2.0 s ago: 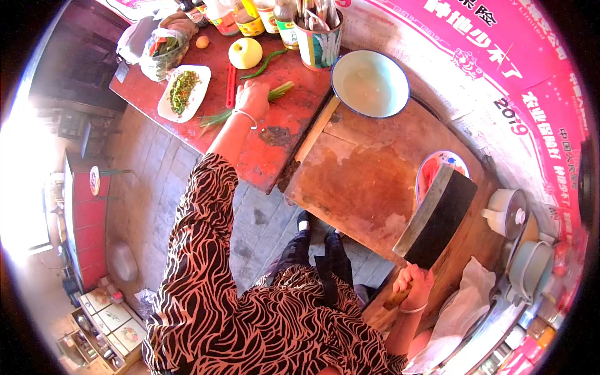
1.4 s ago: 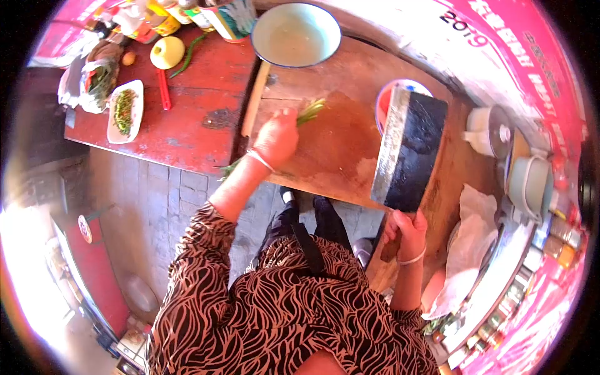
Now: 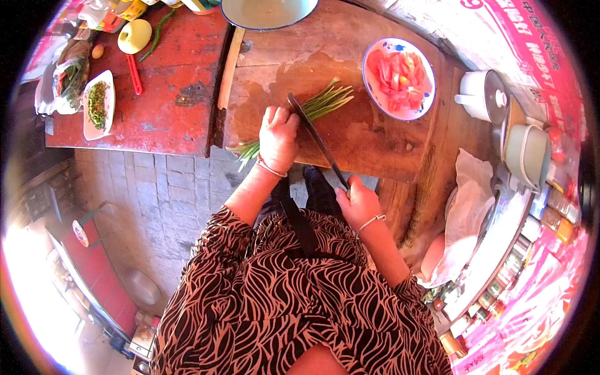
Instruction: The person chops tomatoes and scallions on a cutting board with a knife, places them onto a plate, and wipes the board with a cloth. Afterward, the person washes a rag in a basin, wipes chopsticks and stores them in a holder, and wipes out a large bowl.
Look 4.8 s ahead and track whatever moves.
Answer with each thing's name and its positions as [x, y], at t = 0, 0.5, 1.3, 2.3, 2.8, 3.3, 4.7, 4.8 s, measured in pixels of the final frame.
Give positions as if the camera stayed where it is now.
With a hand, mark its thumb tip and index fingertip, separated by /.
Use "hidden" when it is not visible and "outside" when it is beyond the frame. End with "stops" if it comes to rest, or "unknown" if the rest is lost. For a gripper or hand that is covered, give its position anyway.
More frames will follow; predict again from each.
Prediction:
large dark-bladed cleaver: [316, 139] [306, 134] [384, 137] [350, 104] [341, 98] [341, 94] [324, 88] [319, 86]
bunch of green scallions: [295, 121] [296, 119] [310, 100] [313, 123] [315, 122] [311, 123] [342, 111] [343, 110]
left hand: [290, 130]/[297, 120] [290, 136]/[292, 131] [335, 77]/[336, 71] [345, 122]/[352, 114] [346, 123]/[354, 112] [340, 123]/[350, 112] [335, 130]/[342, 121] [335, 131]/[342, 121]
right hand: [337, 189]/[350, 186] [331, 186]/[343, 183] [380, 197]/[383, 188] [373, 156]/[384, 157] [370, 151]/[376, 149] [372, 145]/[378, 146] [354, 137]/[360, 137] [354, 134]/[360, 133]

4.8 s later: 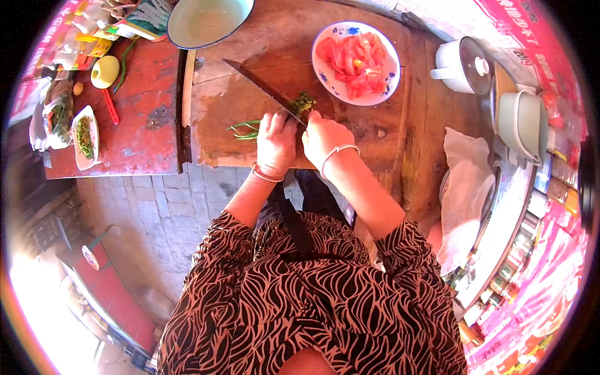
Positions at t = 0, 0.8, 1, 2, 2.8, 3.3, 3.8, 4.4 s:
large dark-bladed cleaver: [265, 88] [272, 102] [266, 98] [263, 105] [263, 115] [267, 124] stops
bunch of green scallions: [297, 108] [296, 107] [295, 109] [293, 108] [289, 112] stops
left hand: [292, 131]/[297, 119] [284, 132]/[288, 123] [282, 135]/[287, 126] [274, 136]/[281, 128] [270, 139]/[274, 132] [265, 139]/[271, 132] [261, 143]/[268, 134] [257, 143]/[264, 137]
right hand: [310, 130]/[318, 128] [310, 150]/[320, 148] [305, 141]/[313, 138] [300, 151]/[308, 149] [300, 162]/[308, 158] [301, 174]/[309, 171] [295, 177]/[305, 173] [292, 179]/[302, 174]

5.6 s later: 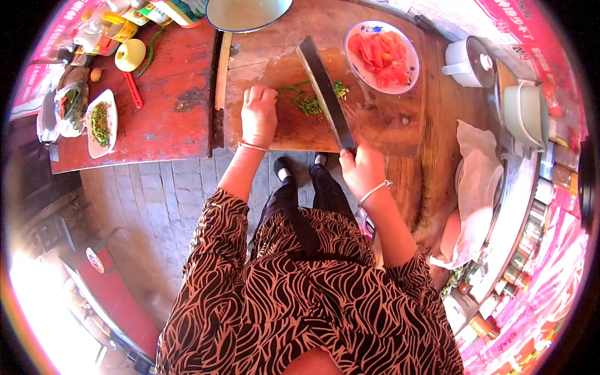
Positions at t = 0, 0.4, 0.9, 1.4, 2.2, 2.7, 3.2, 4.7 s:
large dark-bladed cleaver: [324, 92] [358, 92] [357, 78] [339, 71] [289, 68] [326, 54] [371, 79] [297, 59]
left hand: [275, 100]/[275, 94] [306, 81]/[304, 68] [290, 83]/[285, 78] [126, 95]/[125, 92] [57, 106]/[58, 106] [59, 90]/[59, 87] [269, 91]/[266, 74] [46, 113]/[45, 113]
right hand: [343, 149]/[350, 147] [367, 154]/[370, 148] [369, 138]/[373, 128] [349, 145]/[352, 139] [267, 148]/[281, 144] [308, 119]/[313, 124] [352, 142]/[354, 145] [288, 125]/[299, 118]

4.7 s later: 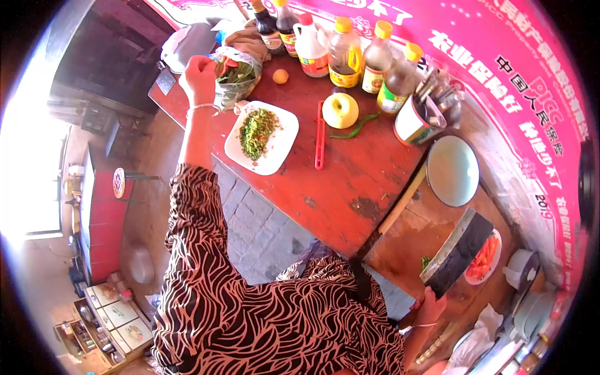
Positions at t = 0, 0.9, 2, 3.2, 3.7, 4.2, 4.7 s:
large dark-bladed cleaver: [457, 251] [429, 242] [465, 282] [435, 290] [432, 280] [470, 283] [467, 296]
bunch of green scallions: [426, 262] [426, 262] [426, 262] [434, 264] [436, 255] hidden hidden
left hand: [212, 63]/[210, 63] [247, 48]/[242, 48] [435, 272]/[437, 275] [440, 272]/[452, 262] [448, 270]/[456, 258] [488, 268]/[497, 261] [488, 251]/[488, 252]
right hand: [430, 288]/[434, 283] [419, 287]/[426, 290] [441, 312]/[440, 310] [415, 313]/[413, 318] [411, 303]/[409, 308] [445, 305]/[443, 307] [443, 320]/[441, 322]

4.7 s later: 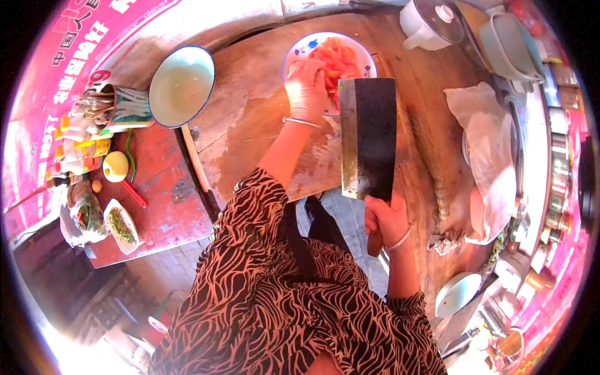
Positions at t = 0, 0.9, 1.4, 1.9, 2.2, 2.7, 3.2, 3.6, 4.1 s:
large dark-bladed cleaver: [367, 137] [346, 129] [338, 123] [325, 134] [327, 138] [327, 150] [383, 187] [420, 237] [445, 274]
left hand: [321, 70]/[322, 69] [278, 52]/[316, 53] [283, 57]/[313, 60] [278, 57]/[315, 63] [267, 56]/[304, 59] [257, 64]/[304, 66] [272, 117]/[281, 118] [326, 125]/[331, 128] [438, 179]/[436, 177]
right hand: [367, 197]/[370, 201] [355, 190]/[357, 193] [346, 184]/[350, 190] [337, 194]/[340, 198] [337, 199]/[345, 206] [337, 206]/[342, 209] [370, 236]/[372, 240] [402, 269]/[408, 271] [422, 285]/[423, 291]

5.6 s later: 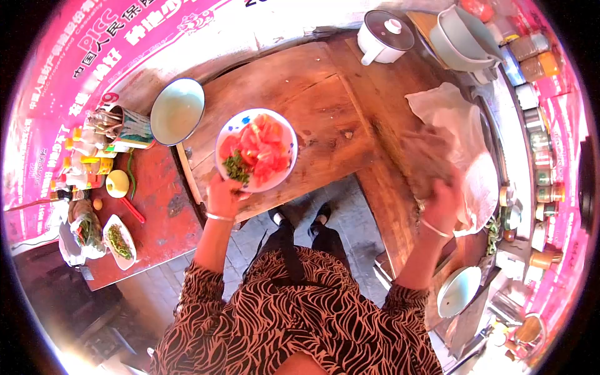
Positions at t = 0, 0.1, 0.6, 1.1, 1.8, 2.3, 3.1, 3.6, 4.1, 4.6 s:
bunch of green scallions: [236, 169] [222, 181] [187, 229] [184, 262] [183, 261] [185, 253] [223, 177] [239, 143] stops
blue-patterned white plate of tomatoes: [256, 150] [241, 162] [192, 203] [180, 234] [184, 237] [188, 229] [235, 157] [252, 126] stops
brownish-gray rag: [428, 157] [368, 146] [328, 74] [199, 186] [252, 152] [253, 136] [302, 175] [297, 195] [176, 198] [204, 266]
left hand: [239, 182]/[239, 167] [224, 195]/[224, 180] [195, 243]/[190, 230] [194, 273]/[187, 264] [193, 273]/[185, 264] [193, 265]/[188, 254] [226, 190]/[222, 183] [241, 157]/[239, 153] [199, 246]/[200, 240] [159, 283]/[159, 276]
right hand: [437, 180]/[442, 161] [367, 173]/[377, 154] [314, 95]/[311, 75] [217, 210]/[211, 211] [249, 165]/[250, 162] [259, 119]/[252, 110] [312, 161]/[302, 154] [300, 185]/[293, 175] [175, 191]/[166, 183] [204, 272]/[201, 270]

